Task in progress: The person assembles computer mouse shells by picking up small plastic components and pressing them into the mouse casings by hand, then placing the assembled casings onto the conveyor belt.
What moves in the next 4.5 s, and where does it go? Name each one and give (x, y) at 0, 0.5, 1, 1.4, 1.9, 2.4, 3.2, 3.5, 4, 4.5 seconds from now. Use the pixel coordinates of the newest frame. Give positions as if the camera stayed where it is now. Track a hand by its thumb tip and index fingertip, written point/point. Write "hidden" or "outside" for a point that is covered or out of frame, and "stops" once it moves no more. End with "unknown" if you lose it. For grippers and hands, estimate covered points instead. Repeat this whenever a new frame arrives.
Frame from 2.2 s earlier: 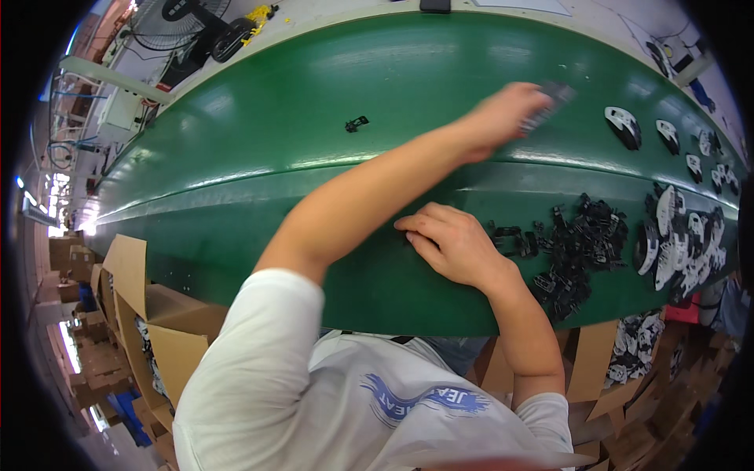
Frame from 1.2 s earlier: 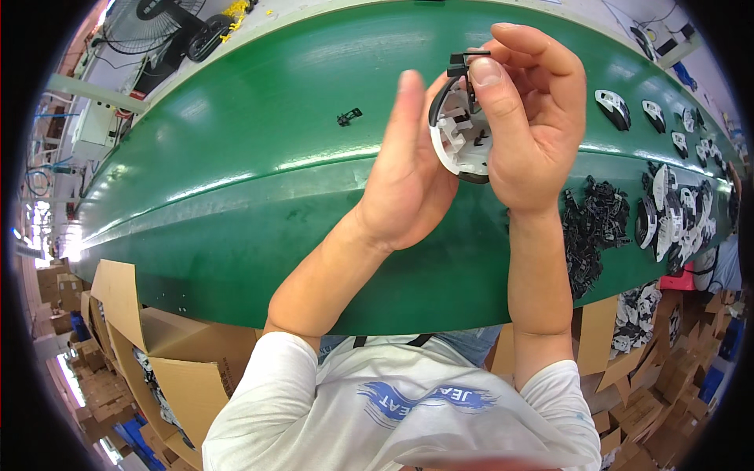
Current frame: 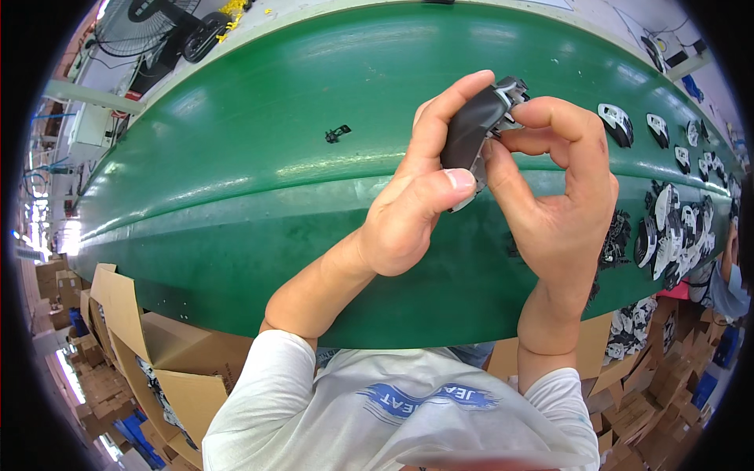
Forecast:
black and white mouse shell: (481, 132) (485, 139) (489, 150) (468, 124) (466, 125) (466, 133) (144, 414) hidden hidden hidden
black and white mouse shell: (615, 124) (615, 124) (615, 124) (615, 124) (615, 124) (615, 124) (615, 124) (615, 124) (615, 124) (598, 127)
small black plastic bracket: (507, 115) (496, 131) (485, 146) (466, 127) (463, 128) (462, 134) (148, 417) hidden hidden hidden
small black plastic bracket: (337, 134) (337, 134) (337, 134) (337, 134) (337, 134) (337, 134) (330, 117) (388, 125) (427, 236) (422, 220)
left hand: (460, 174)/(464, 74) (468, 183)/(466, 84) (452, 155)/(468, 88) (447, 151)/(447, 79) (439, 144)/(443, 87) (446, 145)/(448, 88) (134, 426)/(127, 411) (146, 410)/(151, 404) (214, 168)/(223, 150) (585, 136)/(597, 109)
right hand: (498, 146)/(522, 112) (501, 147)/(521, 125) (506, 144)/(521, 85) (482, 155)/(500, 80) (467, 142)/(482, 70) (477, 150)/(474, 72) (321, 130)/(309, 118) (382, 137)/(376, 126) (434, 247)/(428, 230) (438, 255)/(437, 240)

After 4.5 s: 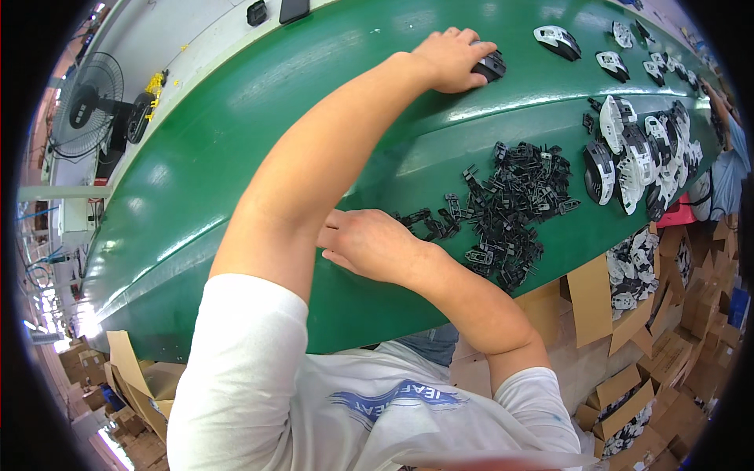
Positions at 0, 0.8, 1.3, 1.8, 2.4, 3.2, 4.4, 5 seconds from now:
black and white mouse shell: (488, 64) (228, 205) (247, 211) (259, 212) (263, 203) (268, 203) (233, 282) (139, 422)
small black plastic bracket: (292, 234) (243, 214) (265, 206) (269, 204) (273, 197) (277, 198) (244, 273) hidden
left hand: (479, 80)/(486, 46) (214, 198)/(238, 170) (230, 208)/(264, 174) (239, 203)/(272, 174) (275, 216)/(268, 179) (277, 212)/(274, 184) (201, 271)/(227, 228) (134, 428)/(133, 427)
right hand: (331, 256)/(325, 242) (248, 206)/(239, 189) (272, 198)/(267, 203) (275, 192)/(269, 182) (280, 209)/(267, 160) (288, 204)/(263, 158) (264, 274)/(232, 200) (453, 219)/(438, 182)

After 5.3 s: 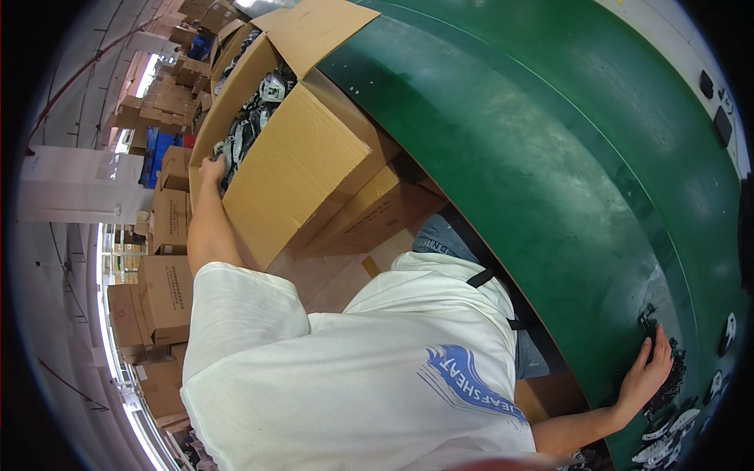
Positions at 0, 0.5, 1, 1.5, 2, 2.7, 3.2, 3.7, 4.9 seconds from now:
black and white mouse shell: (727, 334) (727, 334) (727, 334) (730, 322) (673, 208) (643, 169) (645, 200) (646, 196) (639, 206)
small black plastic bracket: hidden (668, 323) (658, 322) (657, 321) (679, 327) (661, 197) (641, 217) (640, 213) (636, 210)
left hand: (225, 147)/(211, 152) (273, 21)/(273, 14) (718, 258)/(727, 254) unknown
right hand: (653, 344)/(666, 327) (660, 335)/(667, 336) (651, 328)/(665, 329) (648, 326)/(666, 325) (669, 327)/(681, 331) (669, 206)/(672, 184) (648, 226)/(651, 206) (646, 222)/(653, 211) (640, 218)/(646, 214)

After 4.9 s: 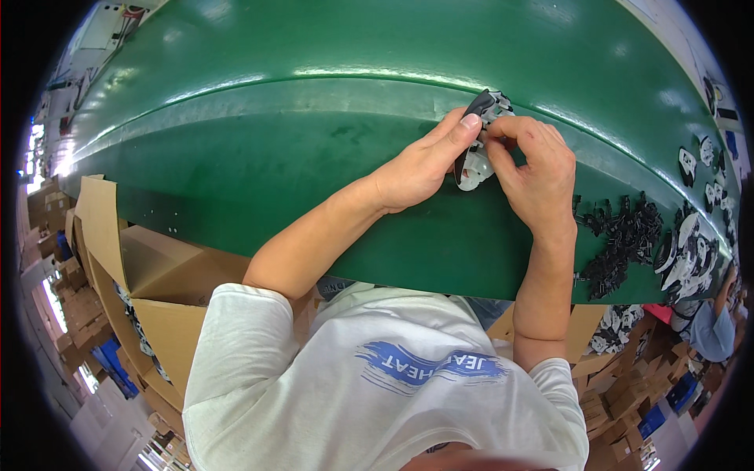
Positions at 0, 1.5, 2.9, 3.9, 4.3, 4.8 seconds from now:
black and white mouse shell: (481, 137) (478, 123) (479, 155) (451, 120) (448, 128) (454, 127)
small black plastic bracket: (482, 135) (475, 122) (474, 153) hidden hidden hidden
left hand: (469, 114)/(491, 122) (459, 131)/(466, 100) (452, 110)/(485, 99) (440, 117)/(436, 66) (440, 122)/(438, 76) (427, 107)/(435, 64)
right hand: (493, 137)/(497, 132) (479, 138)/(493, 80) (481, 169)/(491, 79) (462, 173)/(447, 146) (460, 172)/(439, 152) (464, 160)/(448, 138)

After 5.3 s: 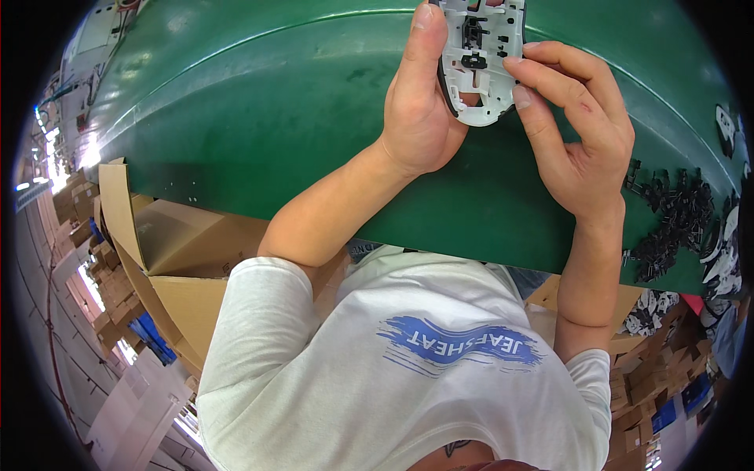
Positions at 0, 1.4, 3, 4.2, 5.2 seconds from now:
black and white mouse shell: (481, 57) (491, 60) (497, 64) hidden hidden

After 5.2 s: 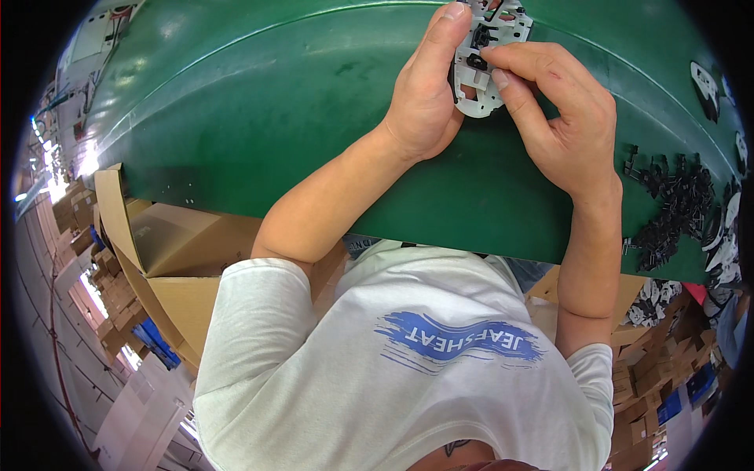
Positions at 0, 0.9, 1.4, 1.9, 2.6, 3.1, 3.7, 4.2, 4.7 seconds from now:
right hand: (505, 75)/(492, 57) (505, 75)/(492, 58) (505, 73)/(492, 56) (508, 76)/(494, 55) (505, 75)/(494, 56) (506, 74)/(493, 57) (508, 77)/(495, 56) (502, 83)/(486, 65) (495, 93)/(474, 69)

